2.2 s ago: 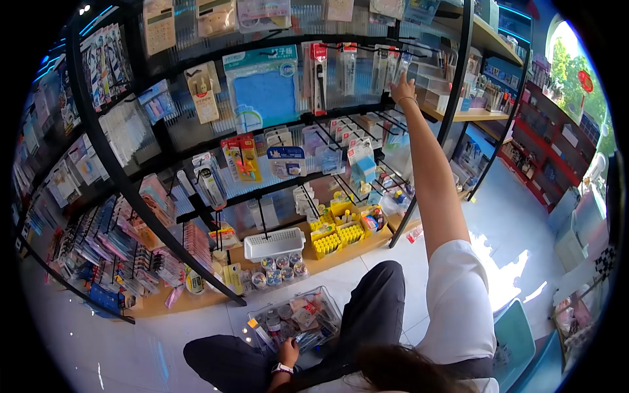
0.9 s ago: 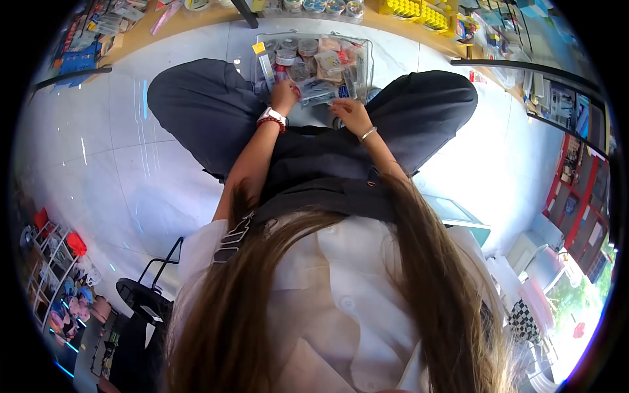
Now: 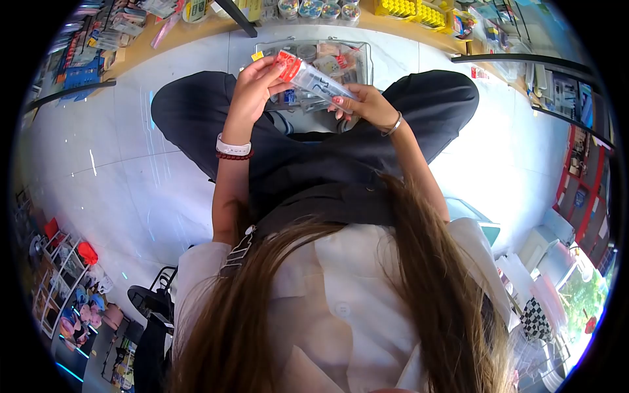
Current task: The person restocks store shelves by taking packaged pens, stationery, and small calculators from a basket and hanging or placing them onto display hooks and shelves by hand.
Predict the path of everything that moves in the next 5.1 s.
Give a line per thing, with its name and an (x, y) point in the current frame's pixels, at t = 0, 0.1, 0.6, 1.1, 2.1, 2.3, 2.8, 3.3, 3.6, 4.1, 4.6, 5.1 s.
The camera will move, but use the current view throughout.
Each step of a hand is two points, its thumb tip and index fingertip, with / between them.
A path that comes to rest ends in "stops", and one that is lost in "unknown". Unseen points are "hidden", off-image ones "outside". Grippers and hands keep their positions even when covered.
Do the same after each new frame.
compass pack with red header: (316, 83) (316, 77) (311, 81) (312, 83) (308, 84) (308, 80) (307, 74) (324, 68) (444, 20) hidden hidden hidden
left hand: (279, 62)/(286, 58) (277, 58)/(283, 53) (269, 59)/(278, 55) (271, 60)/(277, 57) (270, 57)/(277, 56) (276, 58)/(284, 58) (302, 67)/(309, 70) (323, 72)/(326, 69) (353, 70)/(351, 52) (311, 94)/(310, 83) (306, 97)/(305, 87) (307, 98)/(306, 88)
right hand: (338, 99)/(331, 99) (342, 92)/(334, 95) (339, 95)/(328, 97) (338, 98)/(326, 97) (349, 82)/(323, 96) (345, 85)/(322, 94) (339, 87)/(322, 90) (334, 95)/(345, 73) (441, 46)/(461, 34) unknown

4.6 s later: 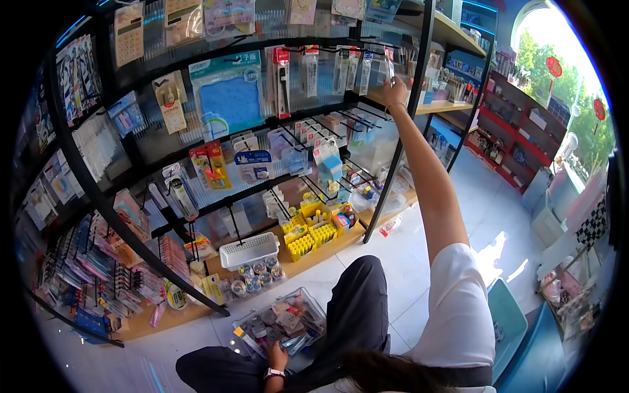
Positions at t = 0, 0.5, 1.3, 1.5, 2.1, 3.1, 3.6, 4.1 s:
compass pack with red header: (389, 68) (391, 69) (373, 74) (364, 69) hidden hidden hidden hidden
right hand: (385, 76)/(393, 75) (386, 77)/(393, 76) (366, 74)/(374, 72) (356, 79)/(369, 74) (310, 266)/(291, 243) (304, 326)/(281, 324) (304, 320)/(283, 319) (305, 317)/(286, 317)

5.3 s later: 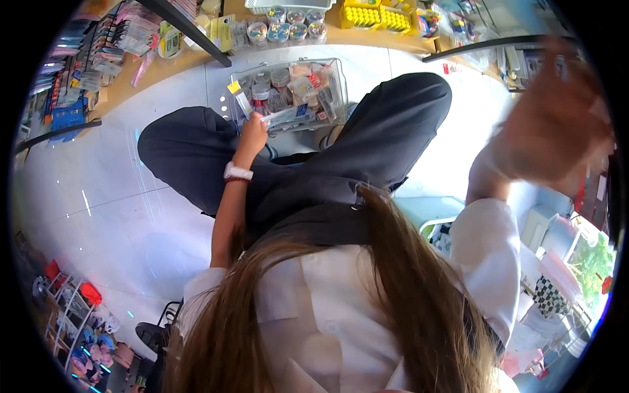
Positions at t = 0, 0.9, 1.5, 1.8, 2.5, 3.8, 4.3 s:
clear stationery pack with blue header: (283, 117) (387, 63) hidden hidden hidden hidden hidden
left hand: (266, 117)/(262, 114) (341, 118)/(336, 94) (288, 125)/(282, 104) (287, 126)/(280, 105) (287, 124)/(279, 104) (268, 120)/(269, 118) (269, 122)/(268, 120)
right hand: (474, 72)/(470, 52) (367, 74)/(385, 61) unknown

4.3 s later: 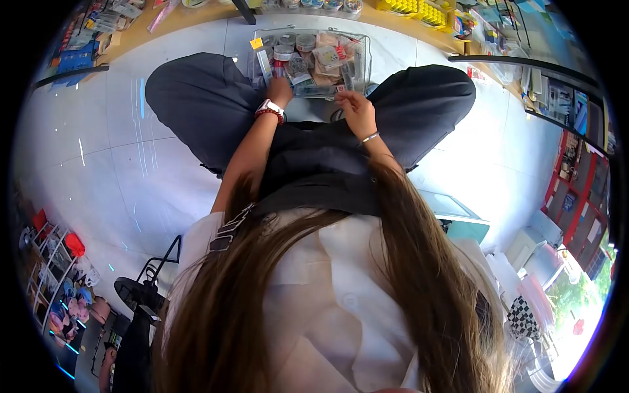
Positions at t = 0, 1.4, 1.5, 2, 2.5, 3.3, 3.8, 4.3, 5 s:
clear stationery pack with blue header: (314, 91) (314, 81) (313, 80) (487, 18) hidden hidden hidden hidden hidden
left hand: (286, 84)/(285, 82) (299, 59)/(308, 61) (294, 55)/(304, 56) (309, 64)/(306, 62) (306, 82)/(302, 70) (304, 84)/(300, 69) stops
right hand: (346, 97)/(341, 91) (329, 96)/(330, 73) (330, 95)/(332, 72) (484, 39)/(511, 34) unknown

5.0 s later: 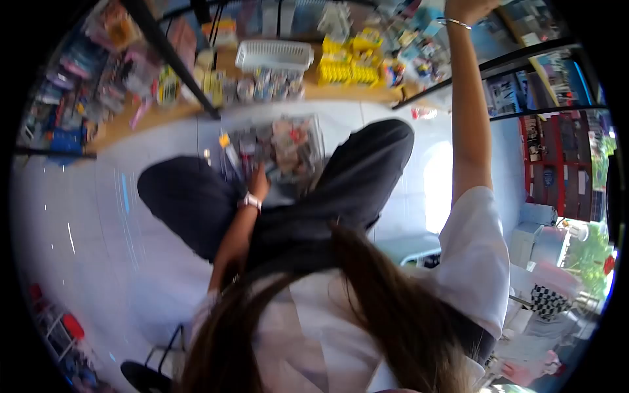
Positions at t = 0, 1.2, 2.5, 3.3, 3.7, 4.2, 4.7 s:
slim clear stationery pack with red header: hidden (304, 146) (543, 29) (539, 16) outside hidden hidden
pink packaged calculator: hidden (286, 142) (300, 143) (285, 141) stops
left hand: (268, 175)/(263, 159) (281, 164)/(279, 161) (311, 138)/(315, 127) (282, 160)/(284, 153) (273, 157)/(274, 148) (276, 157)/(277, 147) (279, 171)/(276, 164)
right hand: outside (296, 160)/(303, 161) (540, 49)/(528, 40) (542, 27)/(534, 23) outside (497, 24)/(496, 25) (313, 160)/(311, 152)

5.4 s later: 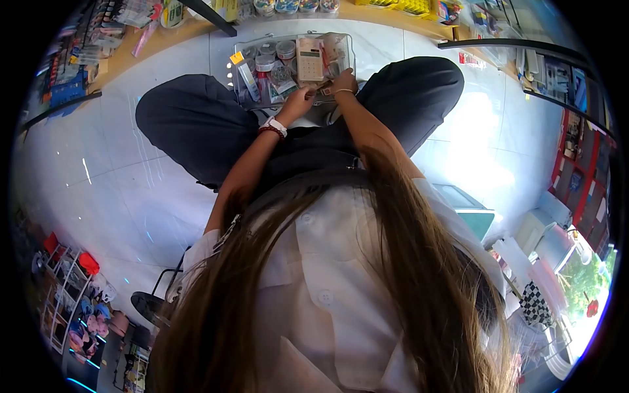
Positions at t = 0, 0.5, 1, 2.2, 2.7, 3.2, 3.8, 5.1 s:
clear stationery pack with red-orange header: (336, 71) (342, 65) (309, 62) hidden hidden hidden hidden hidden
left hand: (313, 95)/(315, 89) (332, 75)/(329, 79) (323, 69)/(337, 65) (314, 88)/(315, 83) (308, 94)/(308, 90) (306, 94)/(307, 91) (297, 99)/(295, 93) (301, 80)/(296, 76)
right hand: (339, 73)/(346, 72) (328, 84)/(339, 86) (327, 94)/(337, 87) unknown

